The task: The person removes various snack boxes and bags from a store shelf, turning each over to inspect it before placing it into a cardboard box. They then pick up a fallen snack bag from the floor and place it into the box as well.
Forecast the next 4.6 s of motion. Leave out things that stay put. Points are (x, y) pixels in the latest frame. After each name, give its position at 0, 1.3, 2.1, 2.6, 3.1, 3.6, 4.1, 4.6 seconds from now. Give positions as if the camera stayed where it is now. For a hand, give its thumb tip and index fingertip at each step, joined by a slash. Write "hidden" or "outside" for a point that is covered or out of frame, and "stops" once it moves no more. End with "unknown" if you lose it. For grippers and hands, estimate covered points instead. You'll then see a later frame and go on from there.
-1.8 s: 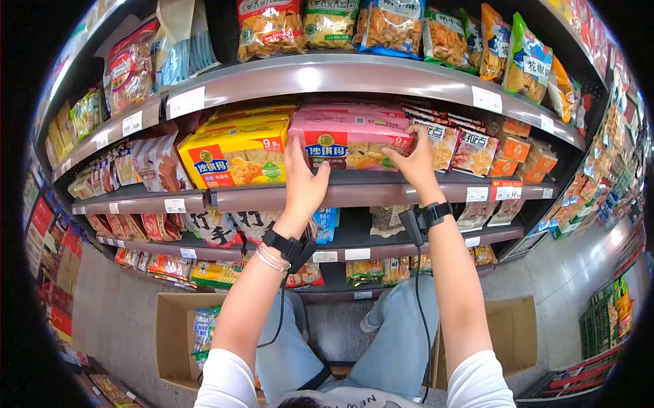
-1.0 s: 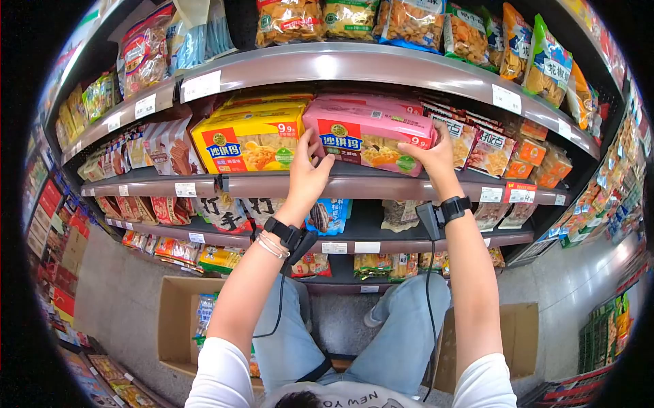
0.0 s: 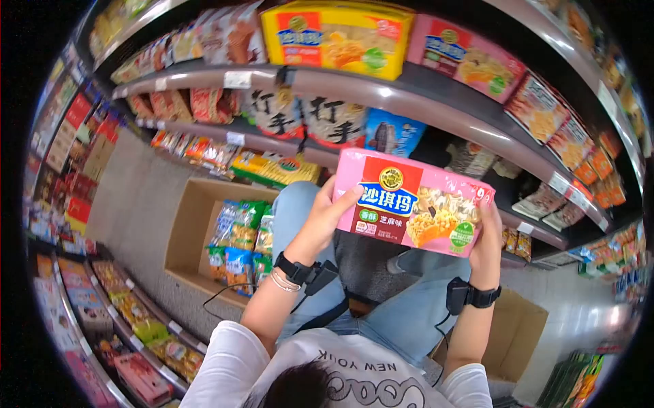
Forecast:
pink sachima snack box: (411, 204) (390, 219) (372, 204) (362, 208) (368, 210) (370, 217) (368, 214) (378, 214)
left hand: (359, 188)/(359, 176) (332, 223)/(330, 208) (374, 225)/(358, 197) (332, 209)/(343, 198) (345, 209)/(342, 192) (346, 211)/(350, 197) (351, 217)/(347, 201) (322, 203)/(347, 197)
right hand: (482, 200)/(475, 189) (412, 237)/(418, 217) (385, 256)/(385, 235) (400, 251)/(410, 231) (391, 257)/(419, 223) (402, 245)/(416, 222) (397, 253)/(415, 227) (404, 252)/(422, 226)

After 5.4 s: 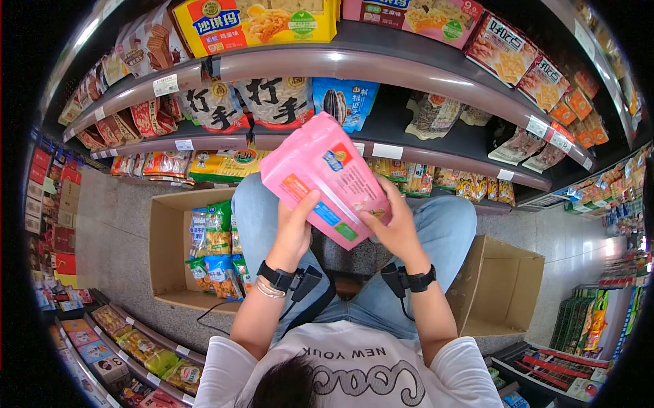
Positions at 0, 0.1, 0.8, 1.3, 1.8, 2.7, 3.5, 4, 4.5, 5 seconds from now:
pink sachima snack box: (325, 181) (328, 176) (363, 179) (196, 210) (159, 257) (191, 231) stops
left hand: (315, 191)/(310, 171) (331, 195)/(313, 172) (319, 219)/(300, 180) (186, 273)/(201, 250) (161, 285)/(163, 282) (193, 247)/(192, 251) (173, 259)/(174, 254) (230, 155)/(232, 139) (212, 35)/(190, 29) (205, 32)/(190, 26)
right hand: (357, 220)/(382, 177) (341, 227)/(381, 174) (405, 193)/(409, 159) (208, 207)/(211, 179) (177, 239)/(186, 228) (193, 222)/(197, 221) (203, 208)/(204, 207) (287, 138)/(282, 126) (351, 38)/(360, 16) (301, 11)/outside

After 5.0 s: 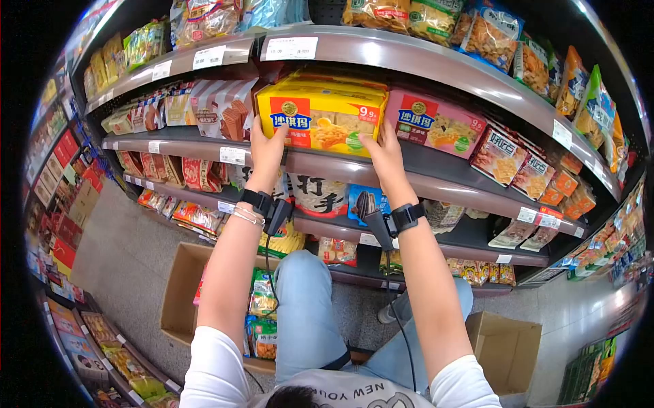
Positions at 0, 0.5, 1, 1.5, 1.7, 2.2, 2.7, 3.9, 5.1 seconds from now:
yellow sachima snack box: (321, 119) (331, 120) (370, 250) (375, 273) (373, 278) (375, 279) (376, 280) (253, 285) (201, 281)
left hand: (280, 126)/(266, 114) (290, 134)/(267, 117) (319, 255)/(310, 237) (329, 273)/(325, 258) (329, 275)/(325, 262) (341, 285)/(328, 263) (340, 283)/(325, 259) (257, 302)/(256, 292) (189, 297)/(187, 295)
right hand: (360, 136)/(377, 113) (381, 153)/(400, 128) (426, 249)/(430, 238) (430, 284)/(427, 271) (429, 283)/(416, 276) (415, 299)/(421, 274) (411, 305)/(423, 277) (267, 298)/(281, 269) (217, 296)/(223, 292)

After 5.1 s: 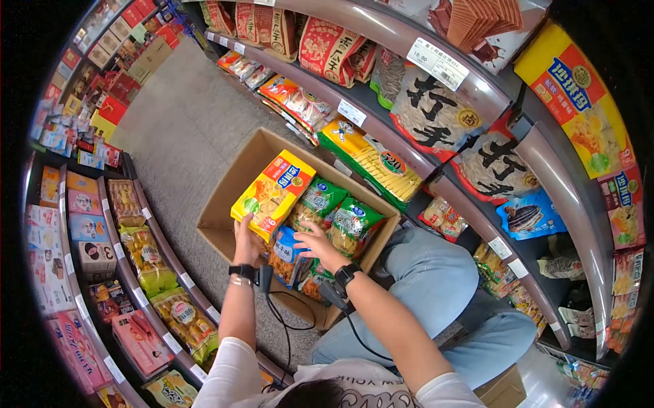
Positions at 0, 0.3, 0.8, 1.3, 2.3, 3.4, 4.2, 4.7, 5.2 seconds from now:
blue sunflower seed bag: (529, 216) (529, 216) (529, 216) (529, 216) (528, 223) (506, 298) (510, 285) (509, 300) (524, 318)
left hand: (251, 215)/(247, 209) (255, 202)/(261, 198) (257, 211)/(262, 215) (297, 211)/(293, 203) (511, 226)/(509, 202) (502, 291)/(498, 288) (500, 310)/(501, 290) (502, 301)/(500, 294) (516, 337)/(519, 316)
right hand: (295, 234)/(301, 223) (310, 223)/(312, 218) (313, 227)/(315, 224) (345, 223)/(341, 214) (543, 245)/(551, 237) (504, 310)/(507, 301) (485, 317)/(508, 302) (503, 320)/(520, 306) (485, 333)/(525, 307)

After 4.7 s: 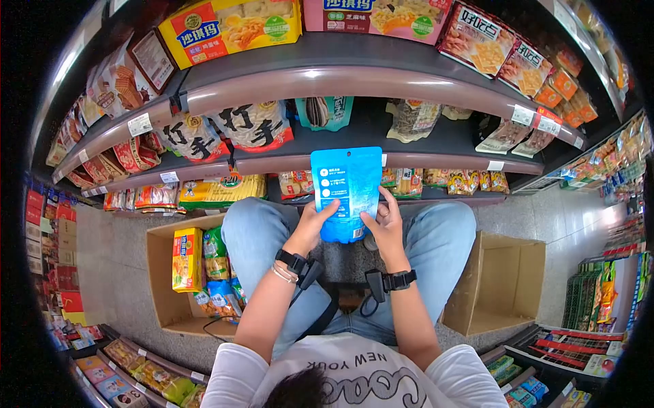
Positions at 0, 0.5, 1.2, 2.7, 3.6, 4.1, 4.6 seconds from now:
blue sunflower seed bag: (345, 194) (340, 196) (157, 293) (209, 263) (240, 251) (233, 258) (233, 258)
left hand: (336, 201)/(341, 197) (338, 221)/(339, 199) (161, 305)/(161, 292) (212, 272)/(201, 272) (237, 270)/(229, 263) (218, 216)/(218, 205) (237, 139)/(224, 130)
right hand: (362, 214)/(380, 187) (321, 241)/(361, 184) (180, 308)/(171, 262) (215, 266)/(213, 261) (240, 265)/(245, 254) (219, 214)/(224, 202) (278, 129)/(290, 109)

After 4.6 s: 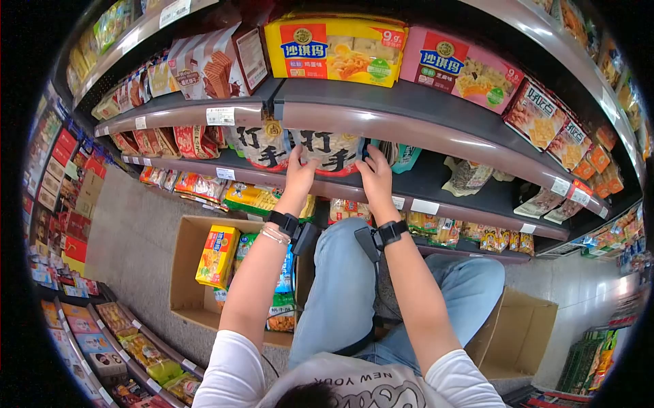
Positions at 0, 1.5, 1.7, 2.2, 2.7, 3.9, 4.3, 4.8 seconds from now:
red and gray sunflower seed bag: (329, 152) (300, 164) (301, 163) (380, 204) (386, 234) (376, 223) (384, 225) (396, 230)
left hand: (316, 160)/(302, 147) (318, 181)/(293, 162) (311, 186)/(293, 165) (333, 220)/(336, 223) (354, 255)/(351, 257) (375, 251)/(370, 232) (393, 264)/(383, 245) (351, 298)/(331, 258)
right hand: (358, 162)/(369, 146) (341, 181)/(339, 172) (357, 185)/(356, 179) (428, 225)/(425, 228) (413, 267)/(411, 249) (419, 267)/(433, 243) (388, 285)/(431, 241) (392, 285)/(383, 259)

